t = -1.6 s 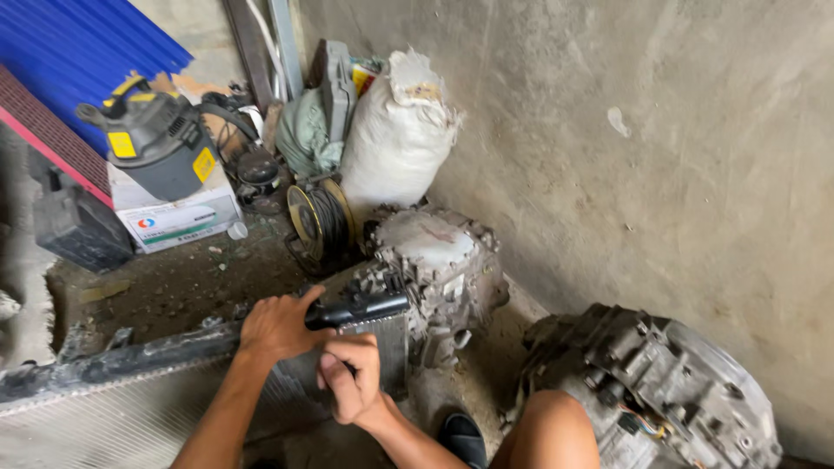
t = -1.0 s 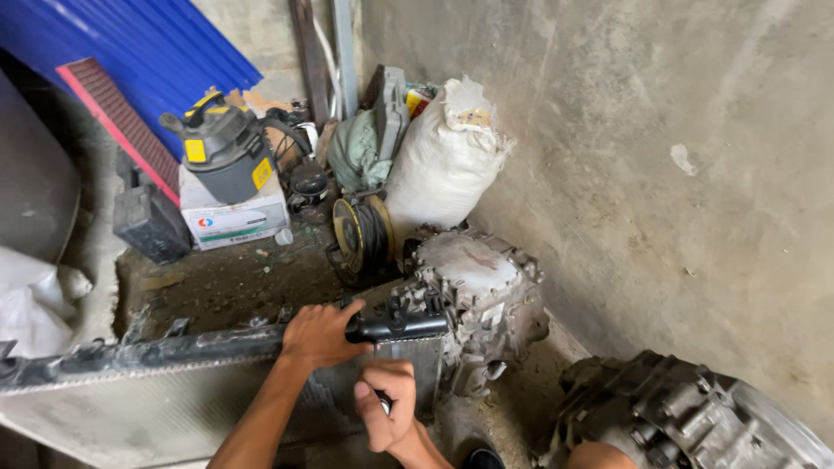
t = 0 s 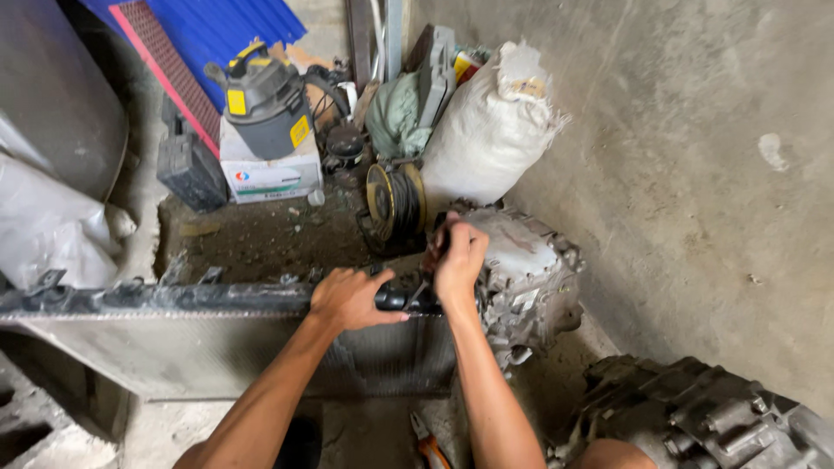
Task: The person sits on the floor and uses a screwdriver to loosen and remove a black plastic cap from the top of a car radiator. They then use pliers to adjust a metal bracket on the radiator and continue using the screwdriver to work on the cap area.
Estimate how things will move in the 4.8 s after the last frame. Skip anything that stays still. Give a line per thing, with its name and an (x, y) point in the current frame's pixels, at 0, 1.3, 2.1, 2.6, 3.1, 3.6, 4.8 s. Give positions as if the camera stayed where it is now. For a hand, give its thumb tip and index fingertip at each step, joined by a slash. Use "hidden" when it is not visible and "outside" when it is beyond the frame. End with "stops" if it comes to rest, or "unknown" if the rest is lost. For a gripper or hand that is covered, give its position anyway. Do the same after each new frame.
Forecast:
black-handled screwdriver: (437, 258) (439, 352) (442, 254) (453, 249) (469, 303) (464, 335) (447, 252)
left hand: (405, 322)/(388, 273) (408, 321)/(393, 272) (422, 317)/(403, 266) (424, 330)/(407, 272) (427, 326)/(409, 267) (430, 322)/(411, 270) (436, 318)/(413, 267)
right hand: (457, 220)/(444, 250) (425, 333)/(420, 352) (467, 188)/(454, 221) (473, 174)/(468, 206) (504, 268)/(483, 299) (458, 310)/(448, 337) (462, 179)/(448, 217)

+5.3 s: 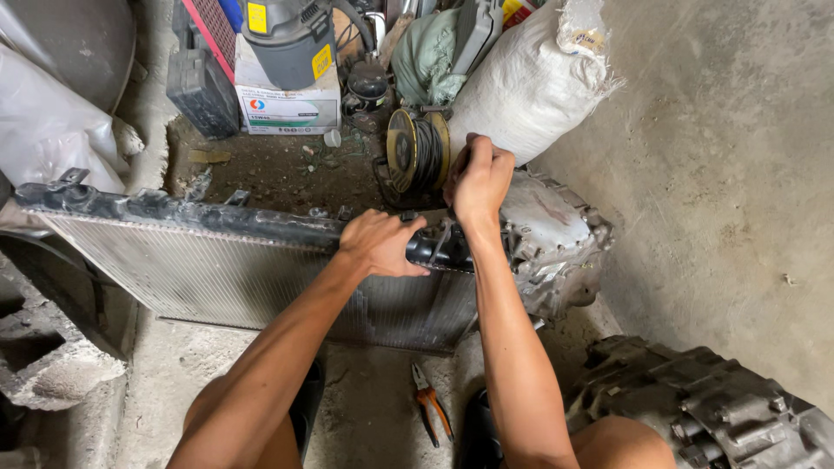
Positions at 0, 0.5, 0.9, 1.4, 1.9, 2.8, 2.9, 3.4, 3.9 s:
black-handled screwdriver: (455, 208) (456, 204) (473, 236) (464, 238) (458, 210) (456, 213) (455, 208) stops
right hand: (480, 132)/(461, 170) (486, 121)/(470, 156) (515, 192)/(493, 225) (496, 194)/(477, 222) (492, 121)/(479, 157) (490, 125)/(476, 162) (486, 120)/(473, 154) (482, 116)/(474, 145) (480, 119)/(474, 142)

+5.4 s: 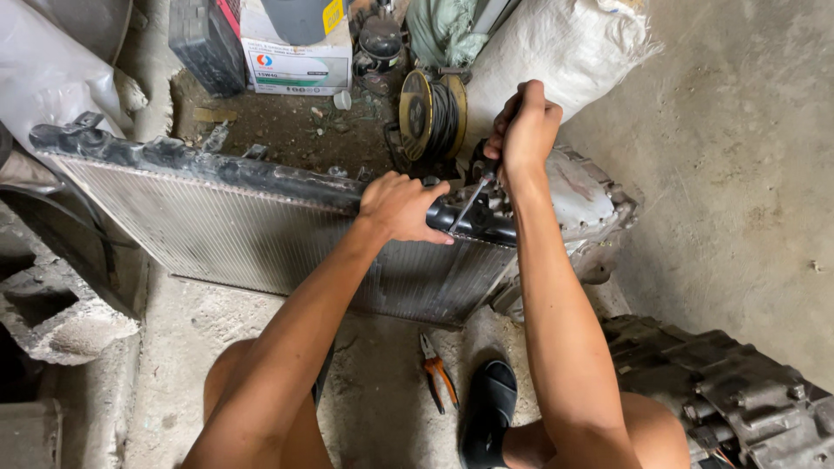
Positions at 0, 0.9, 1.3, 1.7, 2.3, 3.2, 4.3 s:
black-handled screwdriver: (486, 175) (485, 175) (482, 169) (483, 166) (522, 166) (496, 225) (500, 235)
right hand: (532, 79)/(517, 118) (528, 81)/(510, 119) (522, 70)/(508, 103) (518, 66)/(506, 97) (569, 69)/(557, 106) (543, 179)/(521, 210) (535, 207)/(498, 230)

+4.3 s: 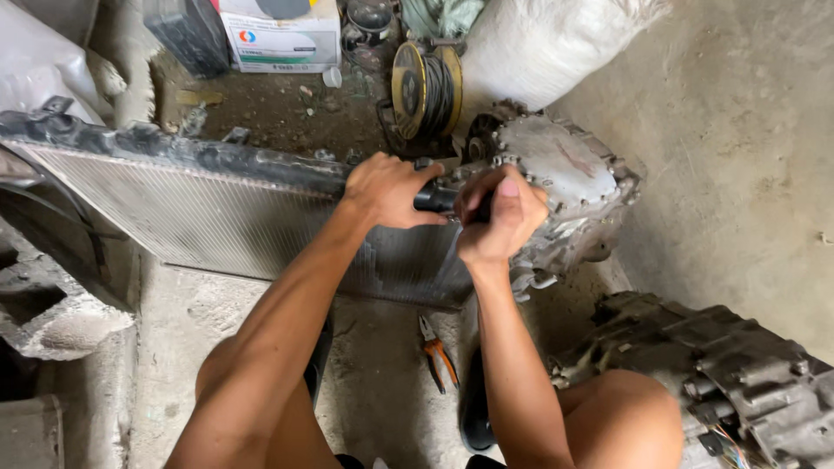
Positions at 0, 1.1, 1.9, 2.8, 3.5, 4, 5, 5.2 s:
black-handled screwdriver: (480, 210) (469, 155) (478, 193) (468, 154) (466, 141) (472, 144) (459, 133) (461, 145)
left hand: (445, 223)/(438, 167) (430, 224)/(433, 173) (425, 223)/(438, 167) (426, 221)/(439, 168) (428, 219)/(428, 166) (428, 221)/(436, 163) (424, 210)/(430, 163) (420, 212)/(431, 167)
right hand: (514, 179)/(478, 205) (524, 46)/(495, 95) (544, 151)/(507, 184) (525, 60)/(494, 107) (511, 32)/(488, 67) (518, 42)/(494, 81) (497, 27)/(481, 63) (500, 39)/(482, 83)

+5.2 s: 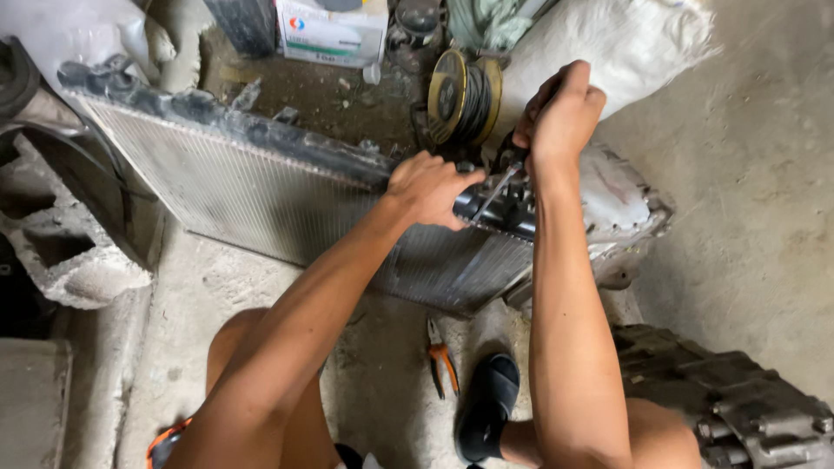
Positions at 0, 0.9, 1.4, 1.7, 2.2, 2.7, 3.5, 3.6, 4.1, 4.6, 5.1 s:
black-handled screwdriver: (516, 164) (524, 220) (525, 168) (524, 164) (517, 162) (513, 155) (587, 183) (609, 193) (619, 232) (560, 205) (548, 224)
left hand: (458, 226)/(475, 181) (454, 225)/(473, 183) (456, 228)/(474, 183) (457, 228)/(473, 184) (457, 229)/(475, 180) (457, 229)/(473, 180) (454, 241)/(480, 175) (445, 242)/(466, 171) (424, 235)/(436, 187) (421, 228)/(427, 186) (422, 229)/(425, 184)
right hand: (577, 61)/(549, 104) (612, 191)/(571, 216) (607, 74)/(568, 115) (601, 65)/(566, 106) (582, 59)/(557, 96) (576, 49)/(553, 92) (670, 79)/(638, 127) (691, 93)/(660, 139) (642, 175)/(634, 211) (595, 160)/(565, 200) (574, 184)/(553, 218)

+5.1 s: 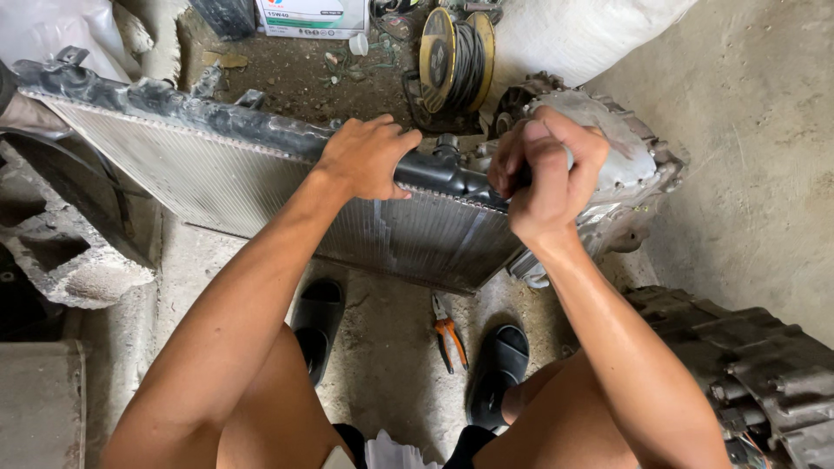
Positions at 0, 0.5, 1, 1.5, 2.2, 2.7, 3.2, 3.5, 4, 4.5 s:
black-handled screwdriver: (519, 177) (498, 170) (506, 141) (508, 130) (507, 125) (493, 133) (477, 131) (470, 137) (454, 156) (463, 168)
left hand: (404, 200)/(403, 152) (407, 199)/(407, 146) (406, 197)/(410, 147) (401, 187)/(408, 141) (405, 180)/(416, 121) (431, 180)/(419, 123) (427, 180)/(420, 122) (428, 180)/(418, 123) (431, 166)/(411, 134) (445, 174)/(410, 141)
right hand: (543, 127)/(526, 171) (516, 118)/(506, 166) (539, 66)/(518, 109) (525, 71)/(512, 106) (520, 95)/(496, 127) (515, 84)/(492, 133) (495, 84)/(473, 131) (480, 90)/(457, 131) (441, 133)/(436, 168) (475, 141)/(455, 176)

